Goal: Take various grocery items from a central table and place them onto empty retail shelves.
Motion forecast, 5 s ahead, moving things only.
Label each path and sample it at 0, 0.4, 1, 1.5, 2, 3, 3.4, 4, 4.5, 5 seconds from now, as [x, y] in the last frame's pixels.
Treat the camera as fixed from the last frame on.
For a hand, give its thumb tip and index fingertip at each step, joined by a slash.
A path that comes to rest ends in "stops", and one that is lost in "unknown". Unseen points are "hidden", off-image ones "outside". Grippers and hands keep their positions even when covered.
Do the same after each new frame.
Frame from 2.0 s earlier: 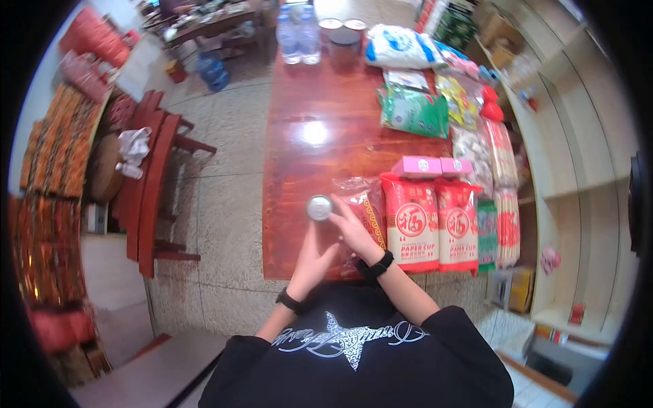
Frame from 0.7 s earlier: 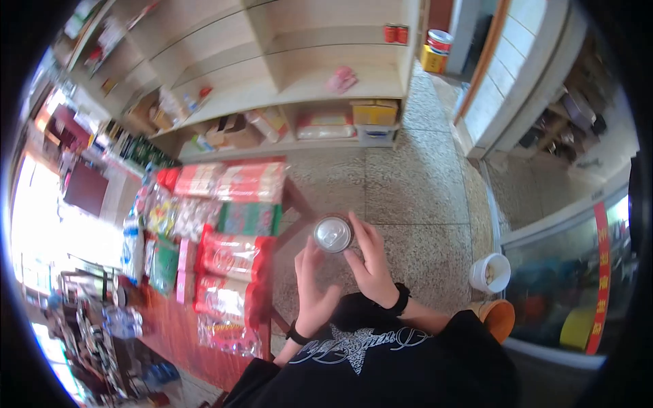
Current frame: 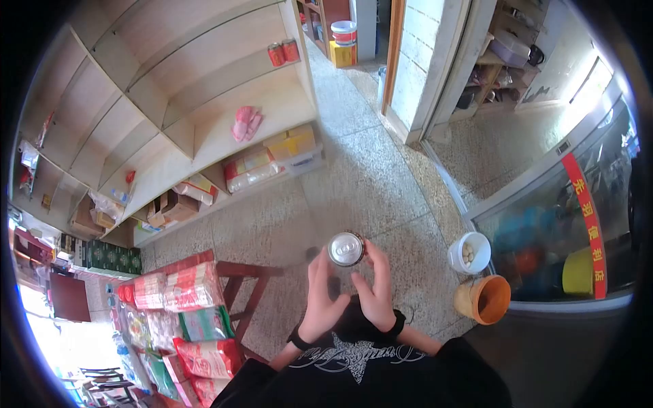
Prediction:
red drink can: [346, 249] [292, 158] [257, 118] [260, 67] [263, 59] [273, 53] stops
left hand: [343, 291]/[323, 244] [287, 204]/[274, 158] [257, 152]/[246, 123] [260, 91]/[250, 72] [261, 79]/[255, 65] [275, 72]/[268, 67] [283, 84]/[270, 83] [275, 167]/[253, 185] [354, 312]/[347, 345] [389, 352]/[391, 373]
right hand: [356, 274]/[367, 241] [311, 188]/[316, 158] [276, 139]/[274, 117] [279, 84]/[273, 66] [277, 73]/[275, 59] [282, 65]/[287, 58] [295, 75]/[291, 70] [272, 114]/[257, 114] [308, 247]/[285, 256] [324, 332]/[305, 342]

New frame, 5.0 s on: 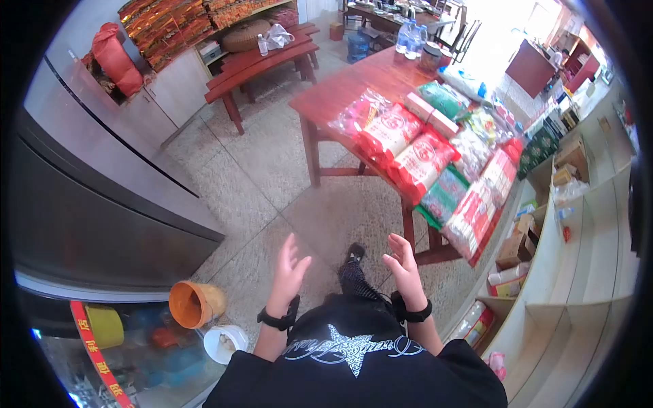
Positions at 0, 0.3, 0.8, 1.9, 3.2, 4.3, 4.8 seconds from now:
red paper crown in clear bag: [357, 114] [357, 114] [357, 114] [362, 110] [403, 129] [432, 346] [493, 350]
left hand: [306, 256]/[290, 231] [314, 193]/[297, 171] [334, 148]/[315, 133] [347, 106]/[355, 97] [390, 91]/[396, 91] [464, 322]/[472, 327] [516, 318]/[526, 318]
right hand: [383, 255]/[391, 231] [392, 184]/[395, 167] [397, 144]/[401, 135] [334, 96]/[349, 104] [429, 161]/[436, 163] [389, 374]/[395, 383] [466, 383]/[469, 389]

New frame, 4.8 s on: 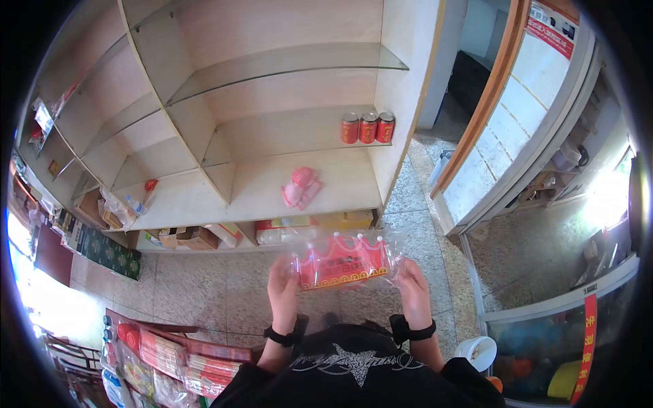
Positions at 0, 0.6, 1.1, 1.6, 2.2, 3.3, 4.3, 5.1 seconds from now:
red paper crown in clear bag: [343, 263] [322, 186] [316, 137] [322, 134] stops
left hand: [295, 272]/[281, 250] [287, 206]/[279, 194] [285, 153]/[279, 141] [297, 167]/[287, 152] [280, 243]/[260, 247] outside outside outside
right hand: [401, 273]/[402, 256] [363, 189]/[360, 179] [350, 149]/[348, 139] [340, 153]/[342, 150] [314, 172]/[314, 174] [298, 402]/[285, 404] outside outside

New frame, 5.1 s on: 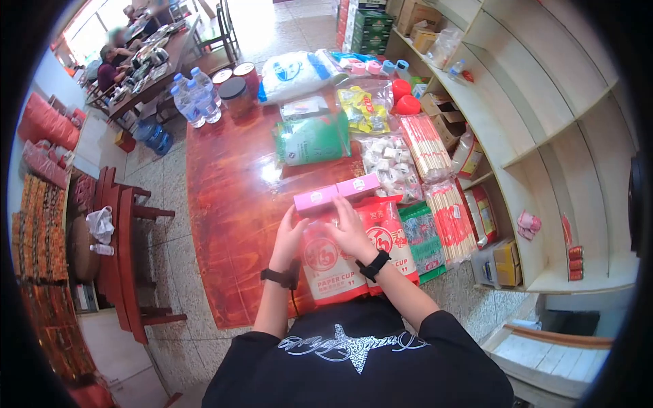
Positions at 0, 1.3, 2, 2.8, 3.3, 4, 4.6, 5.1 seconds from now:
pink box: [316, 199] [529, 285] [548, 291] [552, 215] [562, 196] [556, 191] [556, 195] [557, 200]
left hand: [307, 216]/[297, 202] [510, 301]/[532, 274] [542, 293]/[555, 277] [550, 216]/[553, 202] [561, 197]/[566, 183] [556, 186]/[558, 177] [556, 189]/[558, 180] [553, 177]/[553, 167]
right hand: [327, 221]/[336, 193] [525, 318]/[543, 297] [545, 312]/[556, 305] [555, 229]/[563, 226] [565, 206]/[570, 206] [562, 198]/[566, 197] [563, 196]/[567, 199] [570, 191]/[577, 194]

